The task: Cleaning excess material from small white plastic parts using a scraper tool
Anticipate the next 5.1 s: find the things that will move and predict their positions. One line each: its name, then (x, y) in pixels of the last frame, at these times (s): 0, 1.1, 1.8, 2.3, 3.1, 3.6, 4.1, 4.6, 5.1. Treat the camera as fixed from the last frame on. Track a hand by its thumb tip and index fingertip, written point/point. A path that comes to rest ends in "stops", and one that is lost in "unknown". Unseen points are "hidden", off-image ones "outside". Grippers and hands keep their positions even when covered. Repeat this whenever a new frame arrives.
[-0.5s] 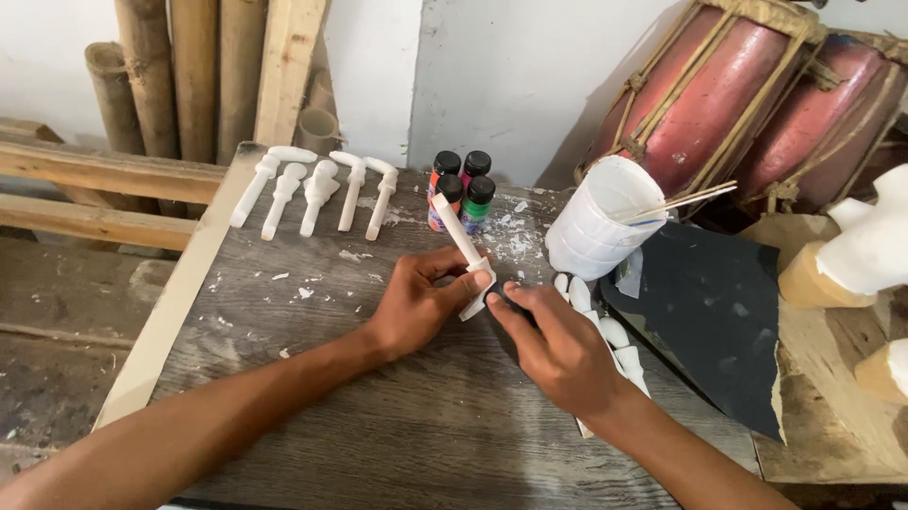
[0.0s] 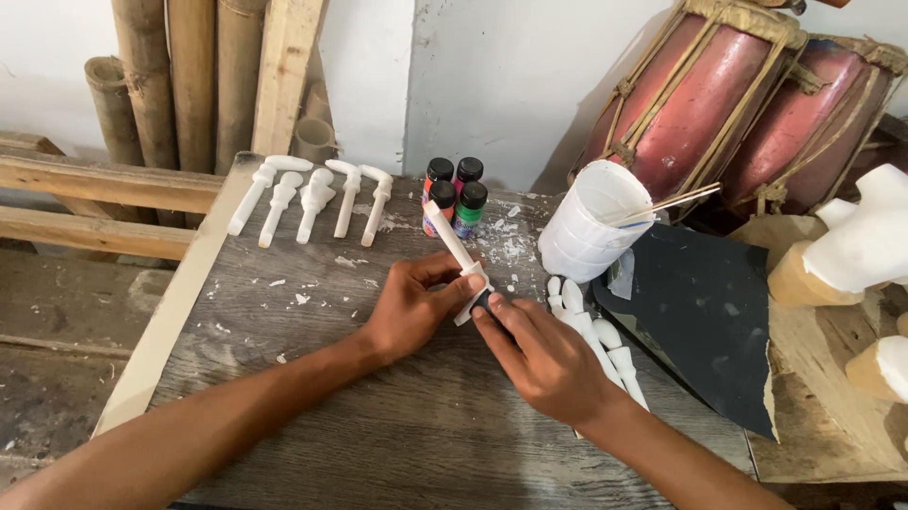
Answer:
folded dark sandpaper scraper: (485, 299) (493, 301) (493, 305) (540, 286) (525, 297) (513, 308) (520, 304) (517, 309) (547, 283)
left hand: (480, 278)/(483, 280) (484, 281)/(484, 278) (484, 281)/(485, 278) (486, 278)/(485, 276) (483, 281)/(483, 275) (478, 274)/(480, 273) (479, 277)/(481, 277) (484, 278)/(482, 278) (476, 265)/(484, 254)
right hand: (492, 325)/(480, 311) (486, 310)/(497, 318) (482, 315)/(491, 323) (515, 284)/(517, 284) (514, 288)/(529, 302) (485, 311)/(501, 322) (500, 298)/(523, 305) (490, 306)/(504, 316) (532, 275)/(538, 271)

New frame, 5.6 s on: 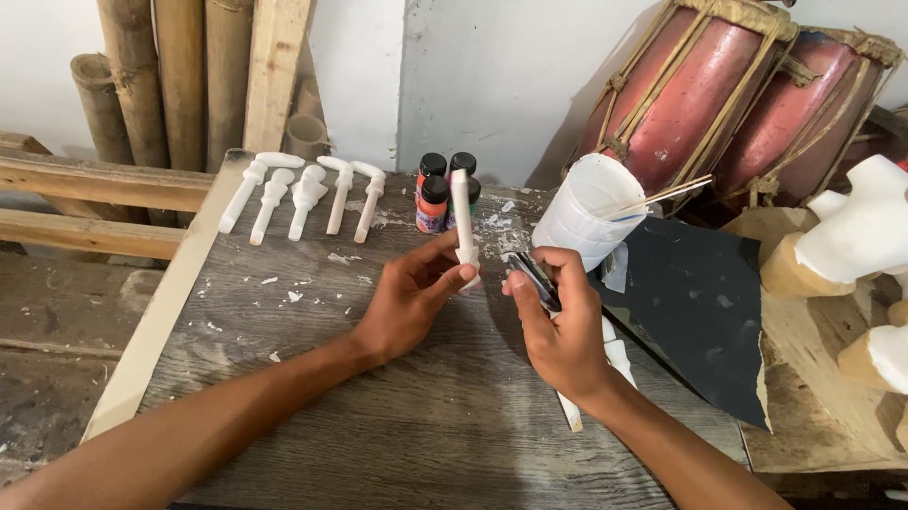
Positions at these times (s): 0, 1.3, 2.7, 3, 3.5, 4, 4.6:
white L-shaped plastic part: (464, 234) (502, 263) (500, 265) (501, 266) (494, 268) (492, 277) (491, 275)
folded dark sandpaper scraper: (536, 279) (526, 289) (518, 292) (524, 287) (518, 291) (508, 303) (507, 301)
left hand: (473, 270)/(473, 231) (491, 308)/(496, 264) (487, 309)/(492, 265) (491, 314)/(492, 271) (492, 316)/(476, 294) (484, 320)/(469, 294) (485, 312)/(473, 288)
right hand: (523, 273)/(528, 265) (500, 274)/(523, 304) (496, 284)/(518, 306) (499, 277)/(525, 302) (495, 287)/(519, 305) (483, 300)/(516, 317) (483, 299)/(515, 316)

